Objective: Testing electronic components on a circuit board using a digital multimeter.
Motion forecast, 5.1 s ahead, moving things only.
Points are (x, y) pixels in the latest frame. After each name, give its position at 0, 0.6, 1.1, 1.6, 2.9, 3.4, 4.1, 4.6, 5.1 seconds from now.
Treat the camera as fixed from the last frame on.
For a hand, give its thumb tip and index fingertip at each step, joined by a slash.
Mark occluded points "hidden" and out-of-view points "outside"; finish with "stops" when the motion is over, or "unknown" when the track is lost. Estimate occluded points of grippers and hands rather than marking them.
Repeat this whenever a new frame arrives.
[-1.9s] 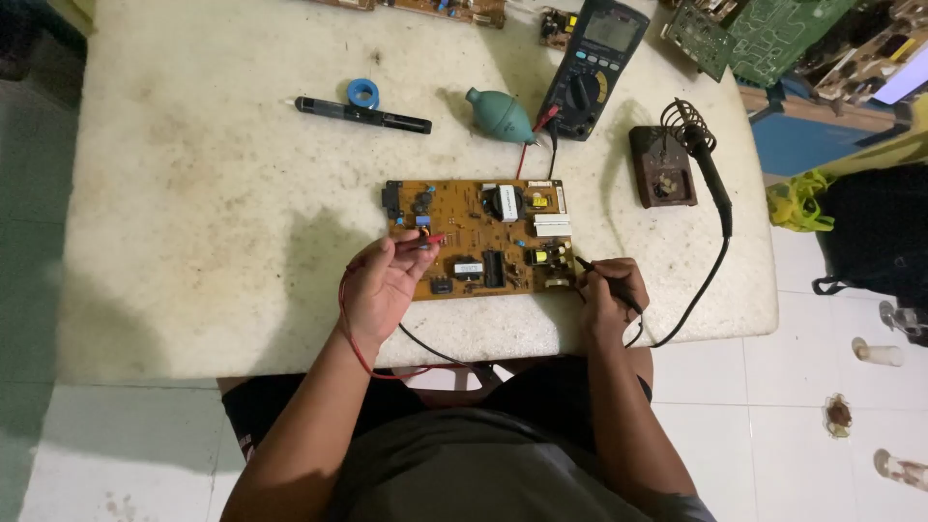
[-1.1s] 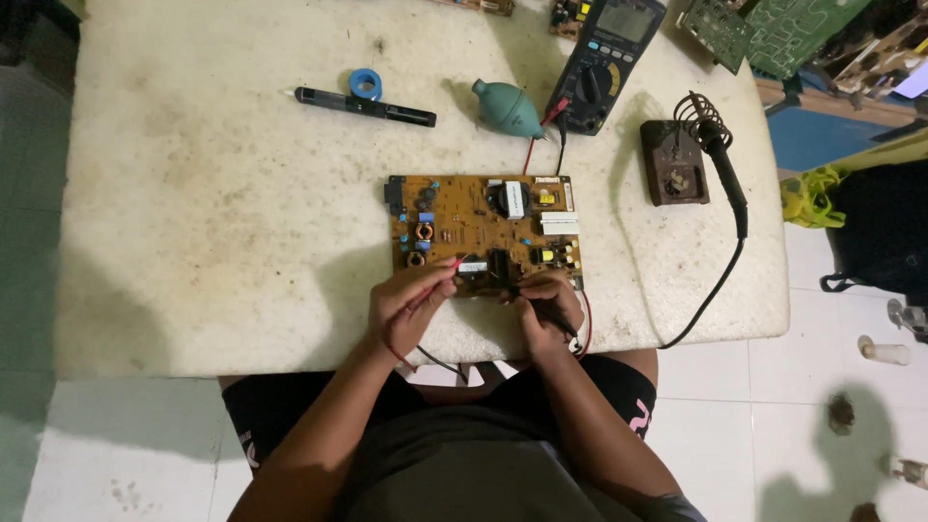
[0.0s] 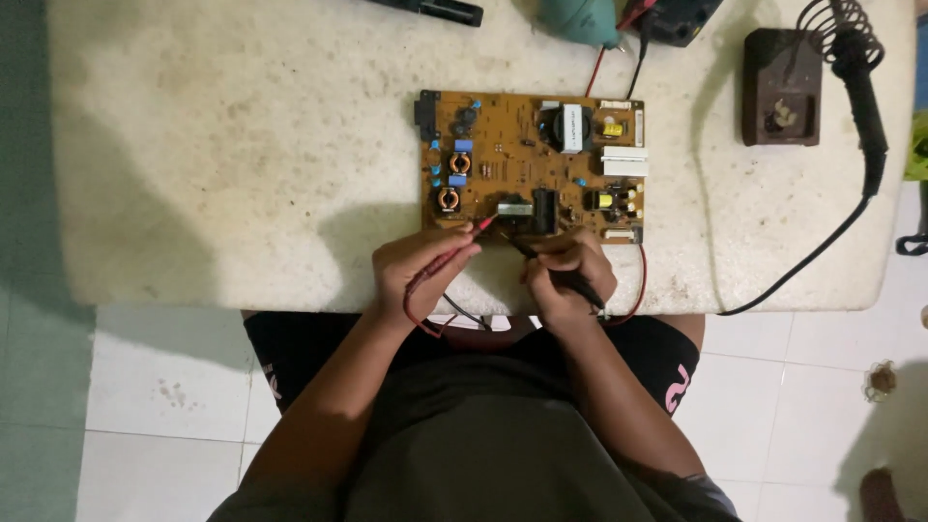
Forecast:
black multimeter probe: (554, 270) (537, 259) (537, 258) (537, 258) (540, 260) (540, 259) (542, 260) (553, 208) (540, 180)
left hand: (477, 246)/(473, 239) (466, 237)/(454, 241) stops
right hand: (538, 247)/(545, 265) (519, 243)/(519, 254) (515, 239)/(519, 248) (515, 240)/(516, 249) (513, 241)/(519, 250) (514, 241)/(519, 250) (514, 240)/(521, 251) (527, 200)/(535, 208) (512, 176)/(515, 174)

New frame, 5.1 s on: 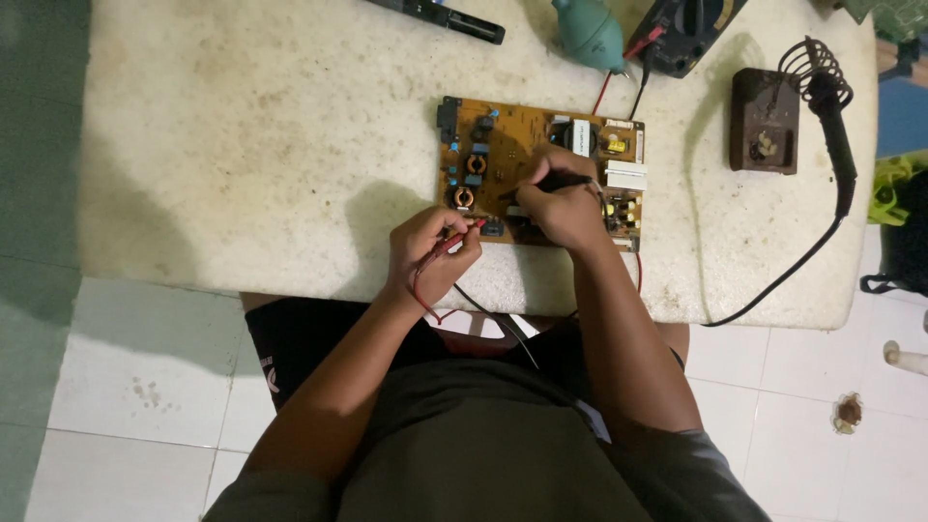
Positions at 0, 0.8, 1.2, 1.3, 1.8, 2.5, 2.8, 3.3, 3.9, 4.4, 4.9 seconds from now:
red multimeter probe: (454, 241) (453, 240) (455, 240) (455, 240) (455, 240) (450, 231) (472, 149) stops
black multimeter probe: (550, 183) (547, 184) (546, 183) (546, 183) (545, 184) (543, 198) stops
left hand: (478, 229)/(463, 231) (476, 229)/(461, 234) (476, 229)/(462, 232) (476, 228)/(464, 231) (478, 229)/(463, 231) (469, 217)/(454, 224) (503, 145)/(488, 137) (497, 134)/(480, 144) (493, 144)/(484, 147) stops
right hand: (523, 178)/(527, 176) (519, 183)/(527, 186) (521, 181)/(524, 183) (520, 180)/(524, 181) (519, 183)/(526, 184) (515, 198)/(526, 202) stops

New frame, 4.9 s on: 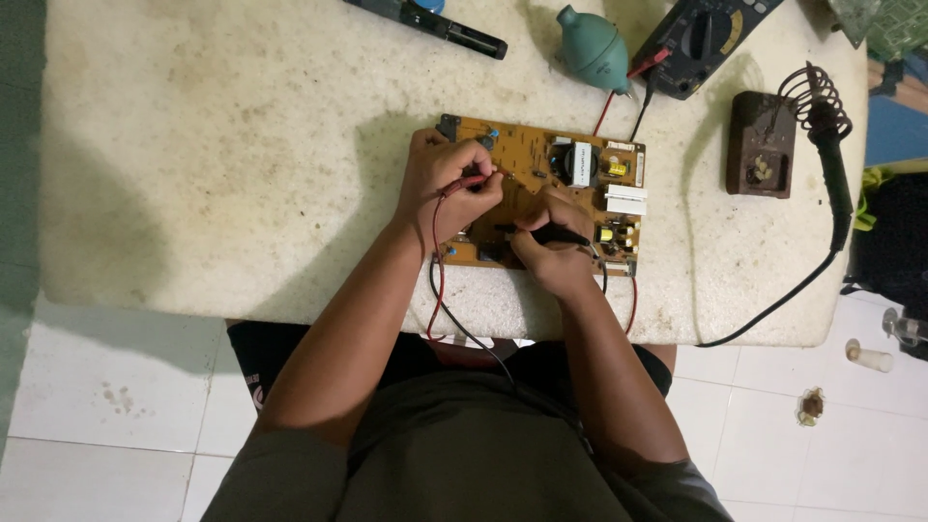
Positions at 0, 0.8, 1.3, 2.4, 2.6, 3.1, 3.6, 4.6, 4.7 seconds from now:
black multimeter probe: (545, 233) (557, 204) (555, 206) (556, 205) (556, 205) (555, 206) (555, 206) (659, 197) (668, 188)
right hand: (519, 229)/(527, 234) (540, 190)/(544, 195) (540, 192)/(542, 197) (541, 195)/(543, 198) (541, 195)/(544, 198) (541, 195)/(543, 200) (542, 193)/(544, 200) (623, 184)/(641, 192) (642, 184)/(654, 182)

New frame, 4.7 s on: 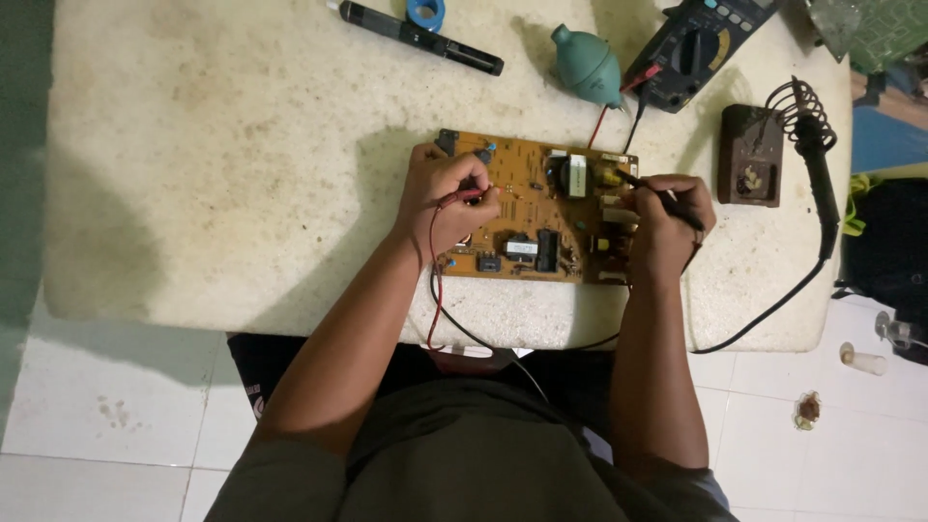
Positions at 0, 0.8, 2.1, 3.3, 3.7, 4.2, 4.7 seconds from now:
red multimeter probe: (464, 194) (467, 194) (469, 192) (518, 194) stops
black multimeter probe: (661, 199) (641, 207) (642, 207) (640, 214) (639, 214) (639, 214) (646, 218)
left hand: (492, 189)/(483, 191) (496, 192)/(482, 192) (499, 189)/(485, 193) (547, 200)/(540, 193) stops
right hand: (636, 194)/(648, 193) (629, 199)/(632, 201) (626, 200)/(630, 196) (621, 201)/(628, 199) (621, 202)/(627, 200) (619, 202)/(627, 201) (627, 203)/(635, 205)

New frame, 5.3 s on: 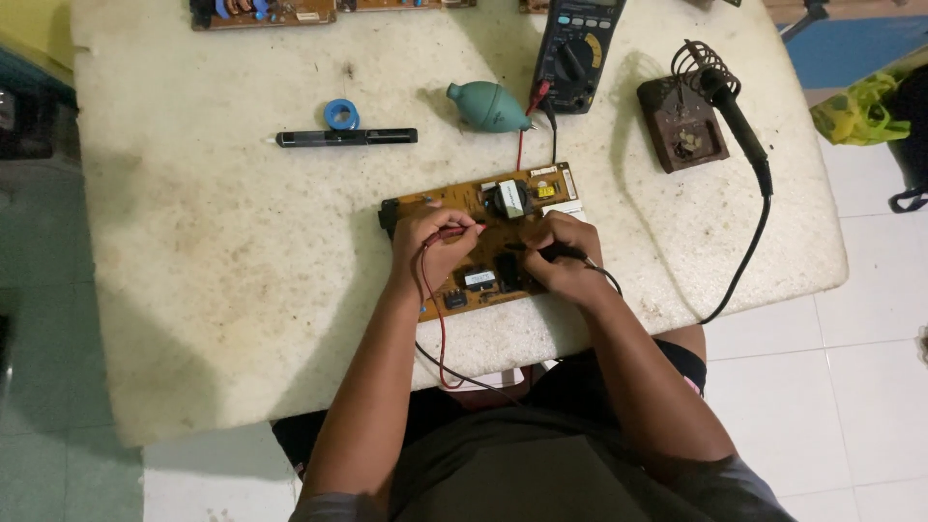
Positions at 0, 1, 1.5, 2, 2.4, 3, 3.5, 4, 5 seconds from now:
left hand: (481, 226)/(474, 225) (483, 229)/(474, 225) (482, 226)/(475, 225) (473, 240)/(462, 238) (468, 241)/(462, 241) (484, 242)/(476, 245) stops

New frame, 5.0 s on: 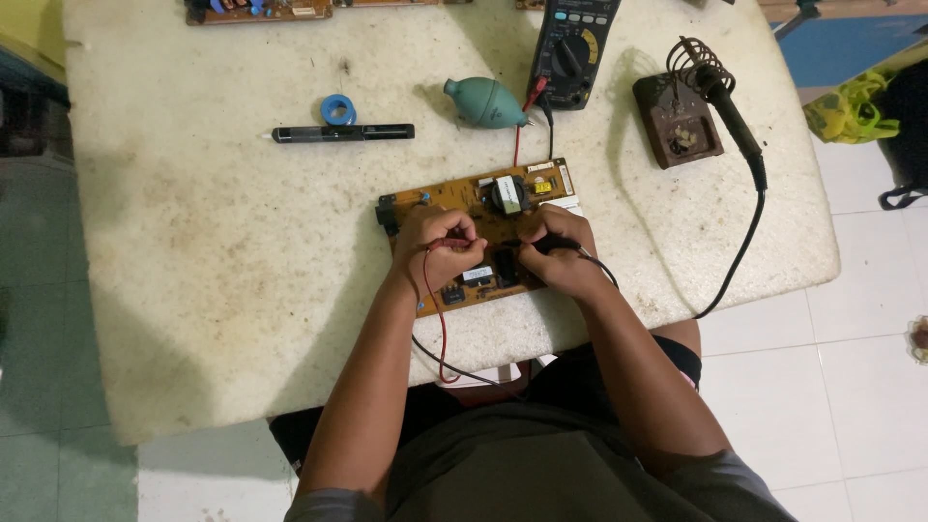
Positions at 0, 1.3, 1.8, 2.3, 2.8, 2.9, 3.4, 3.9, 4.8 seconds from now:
black multimeter probe: (545, 244) (581, 242) (582, 288) (575, 281) stops
right hand: (523, 247)/(527, 244) (561, 233)/(570, 232) (562, 271)/(568, 283) (547, 266)/(555, 275) stops

